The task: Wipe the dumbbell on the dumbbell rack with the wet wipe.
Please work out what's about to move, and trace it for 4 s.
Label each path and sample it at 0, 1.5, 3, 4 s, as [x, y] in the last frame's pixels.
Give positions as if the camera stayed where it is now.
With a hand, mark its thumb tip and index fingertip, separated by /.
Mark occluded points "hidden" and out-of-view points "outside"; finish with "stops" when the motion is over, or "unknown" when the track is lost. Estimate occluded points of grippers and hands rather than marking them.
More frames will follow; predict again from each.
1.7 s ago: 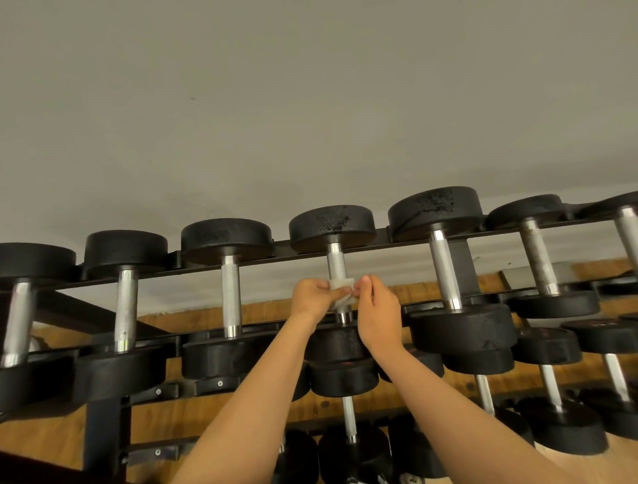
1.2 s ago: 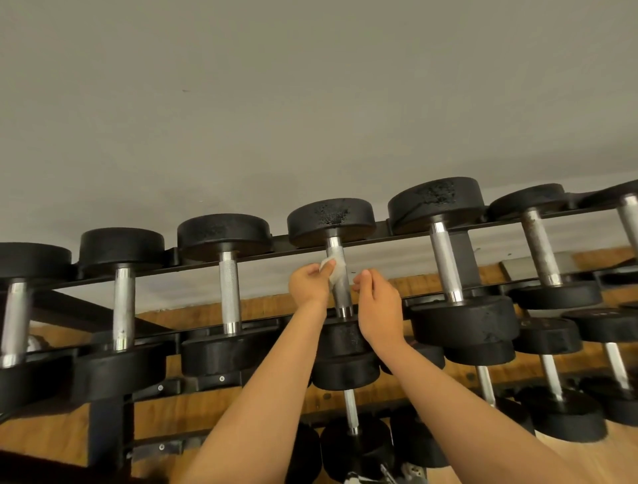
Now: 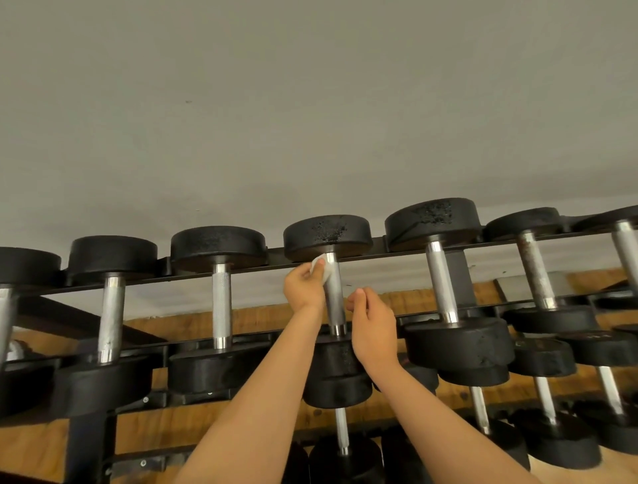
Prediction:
white wet wipe: [322, 267] [321, 274] [332, 225] [306, 240]
left hand: [320, 258]/[325, 269] [327, 264]/[323, 267] [340, 258]/[329, 219] [348, 269]/[290, 222]

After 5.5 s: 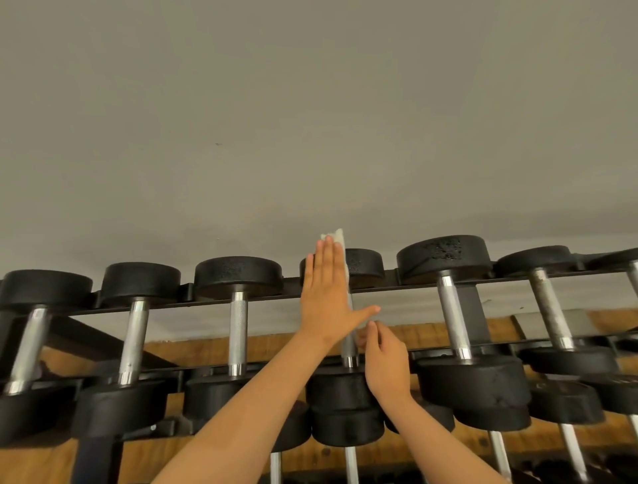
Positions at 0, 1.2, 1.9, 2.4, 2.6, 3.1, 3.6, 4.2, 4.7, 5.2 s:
white wet wipe: [337, 245] [340, 265] [372, 269] [374, 281] [374, 286] [344, 257] [347, 263] [446, 245] [453, 254] [455, 243]
left hand: [382, 303]/[336, 240] [339, 334]/[307, 317] [342, 333]/[312, 320] [341, 333]/[317, 322] [340, 334]/[317, 323] [337, 333]/[316, 323] [339, 335]/[321, 326] [384, 332]/[363, 313] [464, 327]/[439, 317] [460, 328]/[444, 320]
right hand: [372, 324]/[359, 341] [334, 263]/[345, 231] [360, 281]/[379, 245] [362, 291]/[375, 260] [360, 295]/[375, 266] [333, 277]/[345, 236] [353, 280]/[352, 241] [463, 268]/[457, 226] [452, 282]/[450, 245] [458, 246]/[463, 219]

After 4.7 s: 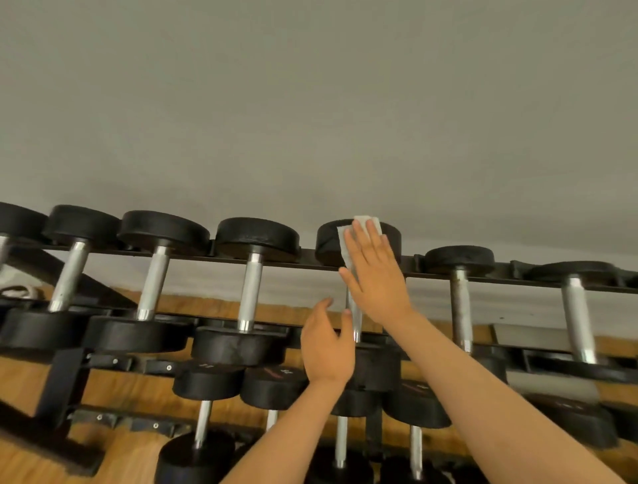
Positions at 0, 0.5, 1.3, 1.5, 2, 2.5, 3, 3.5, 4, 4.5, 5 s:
white wet wipe: [357, 239] [364, 228] [386, 244] [387, 250] [393, 267] [389, 269] [347, 231] [361, 237] [371, 237] [357, 243] [331, 251]
left hand: [345, 309]/[331, 298] [343, 310]/[335, 301] [344, 311]/[339, 305] [344, 312]/[340, 306] [346, 312]/[342, 306] [347, 313]/[344, 308] [346, 311]/[340, 307] [338, 299]/[330, 274] [378, 239]/[356, 209] [360, 242]/[342, 209] [361, 271]/[319, 221]
right hand: [343, 264]/[351, 228] [356, 230]/[375, 205] [356, 264]/[401, 221] [356, 271]/[402, 227] [363, 280]/[398, 238] [361, 273]/[402, 241] [327, 252]/[341, 209] [367, 292]/[382, 271] [368, 296]/[364, 301] [366, 295]/[365, 292] [366, 296]/[367, 289]

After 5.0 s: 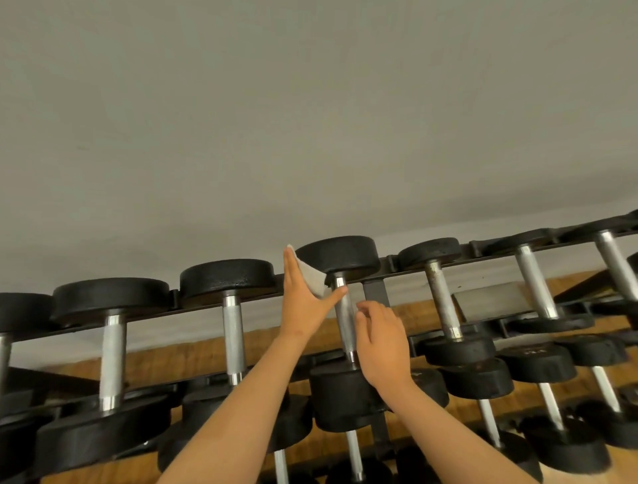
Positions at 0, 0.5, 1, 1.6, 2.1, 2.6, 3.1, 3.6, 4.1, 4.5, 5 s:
white wet wipe: [312, 275] [307, 286] [326, 261] [324, 306] [352, 305] [348, 293] [352, 296] [348, 299] [351, 309] [348, 329] [347, 346]
left hand: [347, 288]/[291, 246] [336, 283]/[300, 265] [337, 273]/[319, 240] [317, 296]/[312, 284] [341, 294]/[346, 290] [332, 279]/[344, 288] [344, 278]/[345, 285] [338, 284]/[345, 300] [349, 295]/[343, 300] [356, 319]/[351, 325] [352, 346]/[343, 349]
right hand: [360, 313]/[357, 304] [358, 311]/[355, 304] [358, 312]/[354, 309] [368, 322]/[363, 326] [367, 322]/[361, 328] [367, 321]/[361, 328] [367, 321]/[360, 329] [367, 321]/[359, 328] [367, 322]/[360, 333] [369, 321]/[362, 330] [375, 320]/[365, 329]

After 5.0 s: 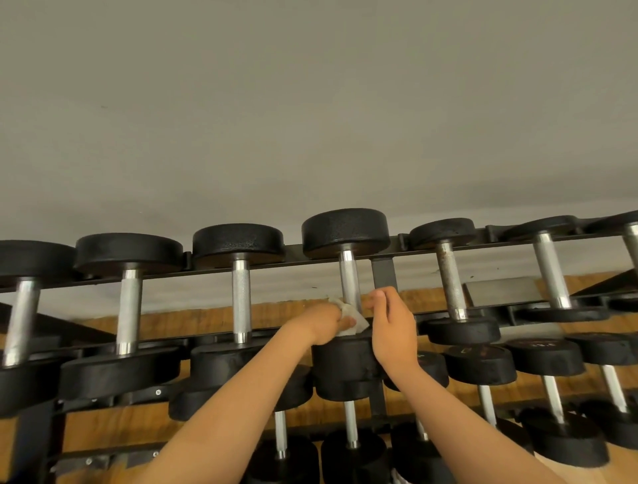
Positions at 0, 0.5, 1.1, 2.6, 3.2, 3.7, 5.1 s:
white wet wipe: [350, 317] [351, 317] [356, 322] [340, 261] [352, 321] [358, 317] [363, 326]
left hand: [355, 317]/[346, 320] [357, 320]/[337, 312] [360, 322]/[350, 322] [345, 251]/[346, 267] [359, 320]/[347, 324] [366, 308]/[367, 304] [339, 304]/[343, 305]
right hand: [380, 293]/[369, 301] [378, 293]/[368, 303] [377, 294]/[366, 303] [376, 292]/[367, 305] [375, 293]/[368, 309] [364, 294]/[359, 277] [362, 327]/[368, 325]

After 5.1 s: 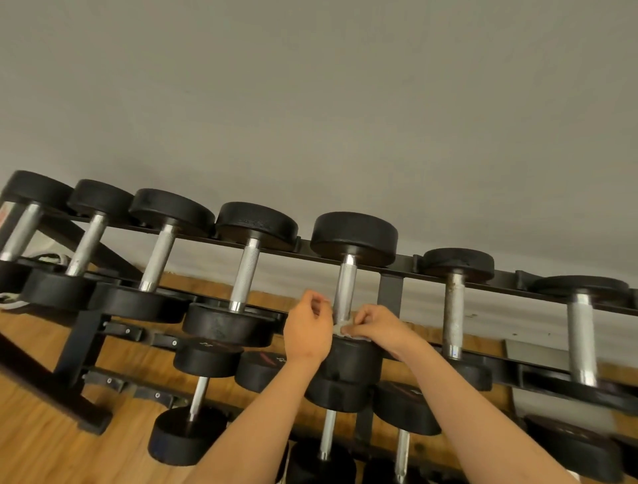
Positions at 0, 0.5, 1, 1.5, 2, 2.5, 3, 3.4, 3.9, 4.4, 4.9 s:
white wet wipe: [342, 328] [343, 324] [345, 321] [349, 309] [348, 279] [348, 263] [355, 269] [357, 283] [344, 318] [353, 271] [367, 309]
right hand: [341, 330]/[347, 329] [338, 329]/[343, 329] [338, 315]/[345, 318] [345, 294]/[352, 293] [351, 279]/[358, 265] [350, 261]/[347, 263] [358, 259]/[355, 262] [356, 272]/[355, 272] [337, 324]/[343, 317] [348, 258]/[359, 262] [368, 309]/[366, 285]

